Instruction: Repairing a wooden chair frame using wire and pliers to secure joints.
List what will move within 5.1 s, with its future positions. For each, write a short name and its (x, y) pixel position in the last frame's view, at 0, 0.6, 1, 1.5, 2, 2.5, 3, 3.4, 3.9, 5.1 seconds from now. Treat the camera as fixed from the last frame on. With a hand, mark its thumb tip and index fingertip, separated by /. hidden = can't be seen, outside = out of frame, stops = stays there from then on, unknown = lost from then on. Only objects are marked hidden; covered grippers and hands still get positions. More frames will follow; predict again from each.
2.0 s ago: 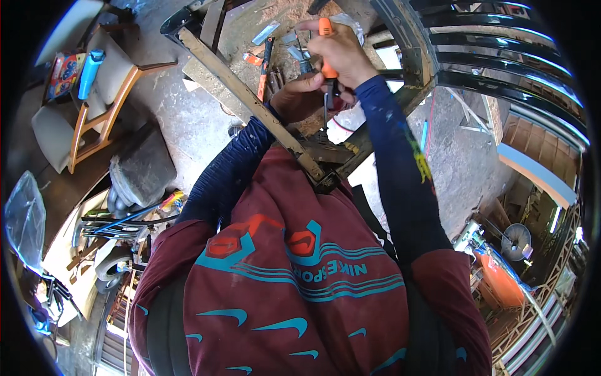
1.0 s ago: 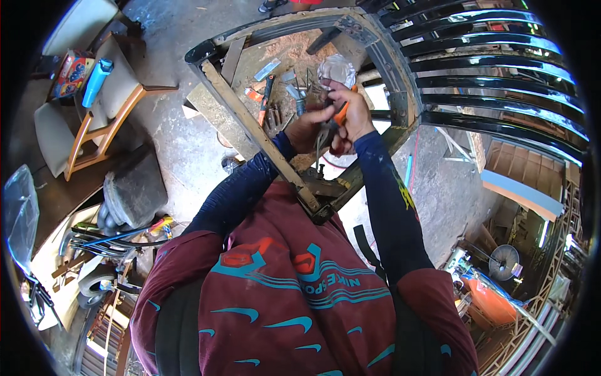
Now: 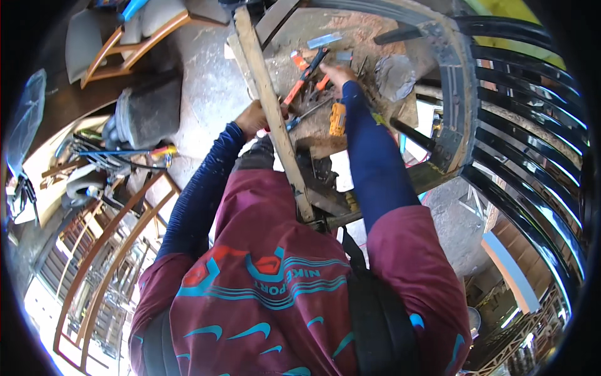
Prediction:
black wooden chair frame: (423, 177) (404, 182) (394, 176) (409, 164) (420, 174) (421, 189) (423, 207) (424, 210) (418, 196) (412, 181)
thin metal rod (hex key): (330, 129) (308, 131) hidden hidden hidden (347, 159) (336, 146) (341, 153) (336, 152) (358, 161)
red and white crumpled wrapper: hidden hidden (269, 189) (270, 169) (277, 180) hidden hidden hidden hidden (353, 179)
left hand: (281, 112)/(283, 115) (291, 124)/(298, 126) (292, 197)/(284, 176) (312, 167)/(296, 147) (322, 182)/(312, 169) (275, 188)/(273, 169) (303, 188)/(299, 165) (304, 190)/(301, 169) (262, 174)/(300, 152) (351, 172)/(357, 176)
right hand: (324, 66)/(336, 70) (323, 117)/(324, 112) (335, 139)/(330, 135) (329, 158)/(333, 167) (338, 159)/(336, 150) (352, 142)/(347, 147) (343, 130)/(344, 141) (347, 136)/(355, 145) (352, 146)/(368, 150) (365, 161)/(375, 169)

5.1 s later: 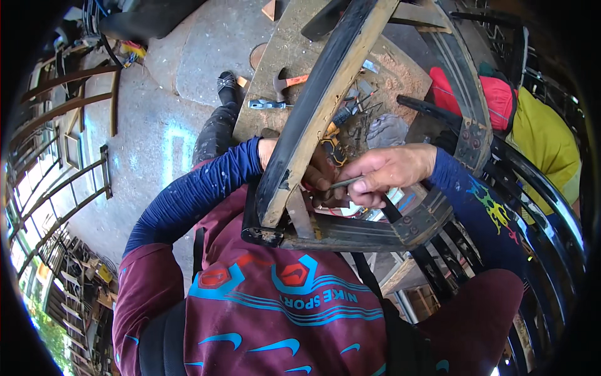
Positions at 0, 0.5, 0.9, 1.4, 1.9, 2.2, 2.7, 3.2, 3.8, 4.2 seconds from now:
orange-handled pliers: (337, 89) (337, 89) (337, 89) (334, 95) (383, 183) (427, 97) (431, 134) (433, 174) (395, 169) (375, 179)
thin metal rod (hex key): (342, 183) (333, 182) (338, 178) (336, 183) (340, 181) (347, 179) hidden hidden (343, 173) (337, 172)
red and white crumpled wrapper: (321, 197) (344, 196) (341, 193) (334, 200) (329, 204) (333, 202) (338, 199) (339, 194) (327, 206) (333, 200)
left hand: (327, 190)/(325, 198) (326, 192)/(321, 207) (323, 193)/(314, 206) (320, 195)/(315, 207) (325, 193)/(319, 205) (330, 188)/(325, 200) (307, 172)/(326, 175) (322, 155)/(321, 162) (321, 185)/(312, 197) (319, 184)/(307, 201)
right hand: (353, 188)/(351, 202) (356, 181)/(348, 178) (356, 119)/(347, 111) (340, 100)/(340, 92) (396, 199)/(384, 169) (418, 144)/(399, 118) (377, 128)/(370, 120) (392, 157)/(394, 153) (407, 183)/(387, 150) (380, 194)/(368, 163)

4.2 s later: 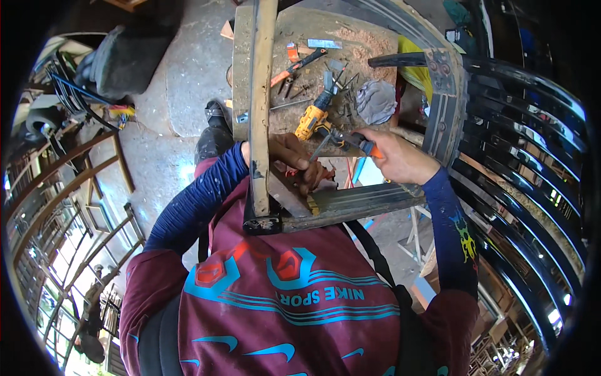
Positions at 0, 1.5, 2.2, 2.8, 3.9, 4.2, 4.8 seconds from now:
orange-handled pliers: (362, 144) (364, 131) (348, 132) (338, 127) (352, 111) (346, 127) (355, 125)
thin metal rod (hex key): (319, 149) (326, 150) (337, 162) (337, 164) (335, 155) (335, 156) (331, 152)
left hand: (306, 164)/(302, 184) (314, 160)/(304, 181) (324, 170)/(318, 192) (325, 173)/(320, 195) (323, 171)/(321, 190) (322, 168)/(320, 188) (319, 163)/(319, 187)
right hand: (377, 158)/(354, 132) (387, 139)/(368, 133) (389, 135)/(380, 146) (374, 127)/(360, 121) (404, 113)/(381, 113) (388, 124)/(362, 103) (381, 124)/(368, 105)

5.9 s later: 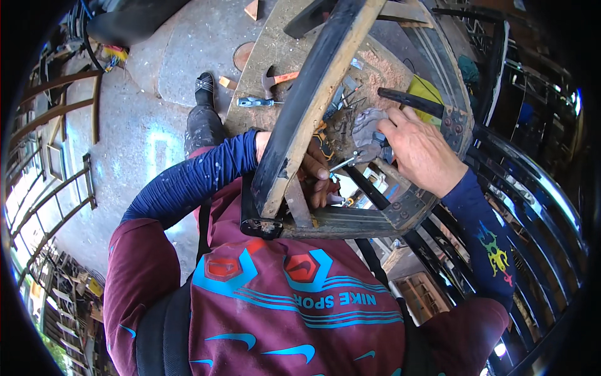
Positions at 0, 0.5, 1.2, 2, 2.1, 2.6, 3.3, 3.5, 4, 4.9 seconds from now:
orange-handled pliers: (379, 147) (376, 144) (361, 146) (374, 148) (374, 150) (375, 153) (362, 150) (361, 147) (389, 152) (384, 170)
thin metal rod (hex key): (341, 165) (338, 166) (333, 167) (340, 164) (338, 165) (330, 174) (321, 171) (324, 169) (348, 163) (352, 174)
red and white crumpled wrapper: (334, 198) (333, 197) (334, 195) (337, 196) (338, 198) (344, 194) stops
left hand: (326, 174)/(315, 194) (327, 174)/(317, 190) (328, 175)/(318, 196) (331, 177)/(321, 192) (332, 175)/(323, 192) (340, 173)/(327, 189) (332, 172)/(326, 189) (329, 169)/(318, 186) (340, 177)/(337, 193) (341, 180)/(341, 193)
right hand: (402, 149)/(391, 131) (400, 142)/(391, 126) (373, 131)/(367, 117) (382, 142)/(385, 131) (380, 137)/(383, 126) (395, 142)/(387, 130) (374, 141)/(374, 127) (375, 139)/(376, 124) (419, 160)/(401, 164) (388, 182)/(392, 168)

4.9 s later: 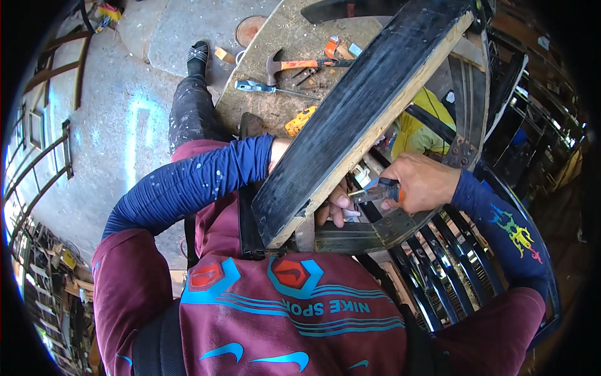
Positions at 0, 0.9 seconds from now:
orange-handled pliers: (387, 191) (379, 178)
right hand: (388, 205)/(395, 190) (391, 163)/(392, 156)

